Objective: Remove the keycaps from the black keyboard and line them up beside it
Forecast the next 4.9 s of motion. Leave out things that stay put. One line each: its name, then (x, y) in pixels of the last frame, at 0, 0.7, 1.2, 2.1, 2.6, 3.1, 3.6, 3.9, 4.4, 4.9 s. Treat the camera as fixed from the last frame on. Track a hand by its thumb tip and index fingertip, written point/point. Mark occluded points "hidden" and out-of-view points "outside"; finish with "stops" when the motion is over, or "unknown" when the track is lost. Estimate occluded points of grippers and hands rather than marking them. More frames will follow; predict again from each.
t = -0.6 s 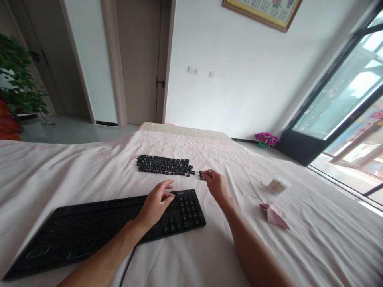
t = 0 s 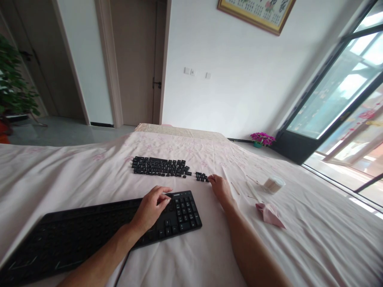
wire keycap puller: (207, 174) (205, 174) (182, 189) (167, 208) (169, 209) (168, 210) (169, 210) (173, 211) (186, 210) (181, 197)
black keycap: (167, 223) (167, 223) (167, 223) hidden hidden hidden hidden hidden hidden (167, 206)
left hand: (167, 198)/(171, 191) (166, 197)/(171, 191) (157, 205)/(164, 201) (157, 205)/(163, 204) (157, 206)/(164, 205) (157, 207)/(163, 206) (160, 211)/(165, 210) (164, 226)/(165, 222) (171, 220)/(170, 222) (164, 212)/(168, 192)
right hand: (210, 179)/(209, 179) (202, 170)/(196, 176) (169, 203)/(166, 206) (160, 214)/(158, 222) (163, 215)/(161, 223) (161, 218)/(160, 227) (164, 212)/(163, 225) (167, 212)/(165, 224) (172, 215)/(170, 224) (177, 199)/(171, 198)

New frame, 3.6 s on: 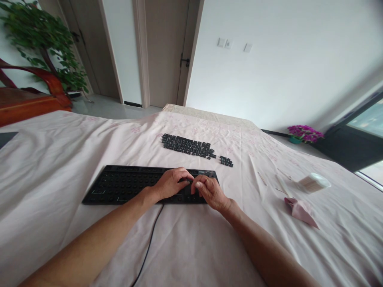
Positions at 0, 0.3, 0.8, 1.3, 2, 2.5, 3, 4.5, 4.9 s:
wire keycap puller: (200, 182) (203, 183) (216, 184) (211, 174) (203, 168) (236, 164) (237, 159) (193, 188) (194, 190)
black keycap: hidden hidden hidden (198, 179) (197, 172) (229, 167) stops
left hand: (189, 181)/(194, 182) (192, 194)/(194, 191) (200, 190)/(198, 192) (193, 184)/(198, 167) (192, 181)/(194, 159) (191, 181)/(198, 171) (192, 179)/(197, 171) (186, 189)/(190, 188) (188, 199)/(188, 197)
right hand: (196, 182)/(193, 193) (199, 182)/(195, 192) (204, 186)/(200, 193) (208, 174)/(201, 172) (202, 173)/(202, 174) (232, 167)/(230, 167) (236, 157)/(231, 163) (189, 189)/(186, 196) (188, 190)/(184, 199)

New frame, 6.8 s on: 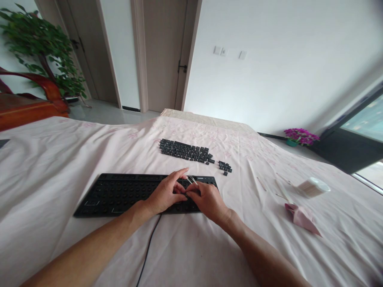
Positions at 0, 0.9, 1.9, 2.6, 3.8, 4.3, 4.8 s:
wire keycap puller: (192, 181) (232, 168) (221, 164) (197, 195) (201, 195) (207, 201) (216, 202)
black keycap: (186, 194) (223, 173) hidden (222, 176) stops
left hand: (186, 197)/(188, 170) (185, 192)/(193, 181) (185, 197)/(193, 188) (192, 206)/(194, 204) (188, 210)/(193, 206) (196, 208)/(196, 205) (198, 203)/(196, 203)
right hand: (190, 193)/(186, 193) (226, 173)/(225, 173) (212, 167)/(203, 177) (190, 196)/(189, 205) (197, 195)/(197, 210) (201, 201)/(198, 211) (205, 201)/(196, 207)

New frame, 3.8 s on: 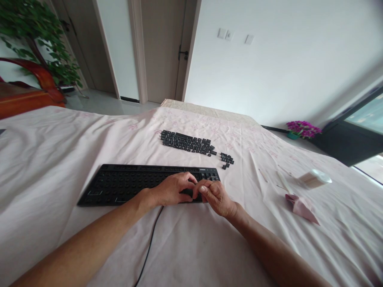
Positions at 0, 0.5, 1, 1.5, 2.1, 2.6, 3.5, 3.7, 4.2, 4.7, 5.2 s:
wire keycap puller: (204, 187) (211, 192) (221, 193) (205, 176) (209, 170) (238, 166) (239, 161) (233, 161) (211, 183) (203, 187) (207, 189)
black keycap: hidden hidden hidden (198, 181) (201, 171) (231, 169) stops
left hand: (191, 200)/(196, 197) (199, 199)/(199, 196) (201, 194)/(199, 194) (195, 187)/(197, 169) (195, 183)/(196, 169) (194, 185)/(199, 180) (193, 184)/(199, 181) (193, 187)/(200, 183) (193, 192)/(201, 188) (195, 195)/(199, 193) (196, 197)/(201, 195)
right hand: (201, 186)/(200, 201) (204, 192)/(201, 201) (209, 192)/(200, 197) (202, 179)/(197, 179) (208, 172)/(208, 175) (236, 167)/(234, 170) (234, 157)/(225, 165) (215, 170)/(212, 170) (206, 185)/(204, 190) (201, 190)/(198, 195) (203, 190)/(201, 195)

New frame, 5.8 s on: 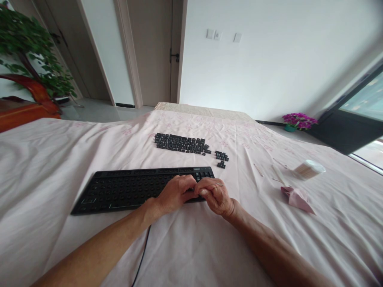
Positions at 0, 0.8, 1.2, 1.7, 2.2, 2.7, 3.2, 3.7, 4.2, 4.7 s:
wire keycap puller: (209, 188) (219, 184) (202, 190) (195, 209) (199, 213) (257, 170) stops
black keycap: hidden (203, 199) (203, 205) (214, 189) (224, 176) (231, 166) (230, 167) stops
left hand: (201, 194)/(197, 195) (192, 184)/(197, 175) (192, 184)/(197, 179) (192, 184)/(198, 181) (192, 184)/(197, 181) (192, 185)/(198, 182) stops
right hand: (201, 189)/(197, 195) (209, 179)/(198, 177) (204, 200)/(202, 199) (206, 204)/(202, 207) (206, 205)/(204, 210) (233, 164)/(231, 168) (233, 167)/(229, 166) (232, 166)/(228, 165) (232, 167)/(231, 167) (234, 163)/(235, 169)

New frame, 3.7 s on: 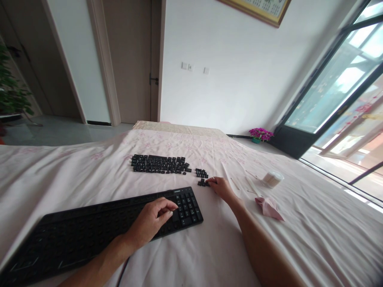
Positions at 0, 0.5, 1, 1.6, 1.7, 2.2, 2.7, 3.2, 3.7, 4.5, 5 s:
wire keycap puller: (233, 183) (232, 184) (232, 183) (233, 184) (233, 184) (232, 184) (223, 174) (188, 185) (182, 186) (180, 190) (184, 189)
left hand: (171, 212)/(177, 209) (171, 212)/(177, 210) (171, 212)/(177, 210) (171, 213)/(178, 211) (171, 213)/(178, 211) (171, 213)/(178, 211) (170, 209)/(175, 206) (163, 197)/(170, 194) (172, 194)/(177, 193) (174, 195)/(176, 197) (177, 198)/(175, 199)
right hand: (211, 183)/(207, 182) (211, 183)/(210, 184) (212, 179)/(214, 186) (211, 186)/(210, 185) (211, 186)/(211, 185) (210, 186)/(208, 183) (215, 171)/(208, 175) (190, 176)/(187, 179) (183, 177)/(178, 188) (176, 190)/(174, 198) (178, 189)/(176, 199)

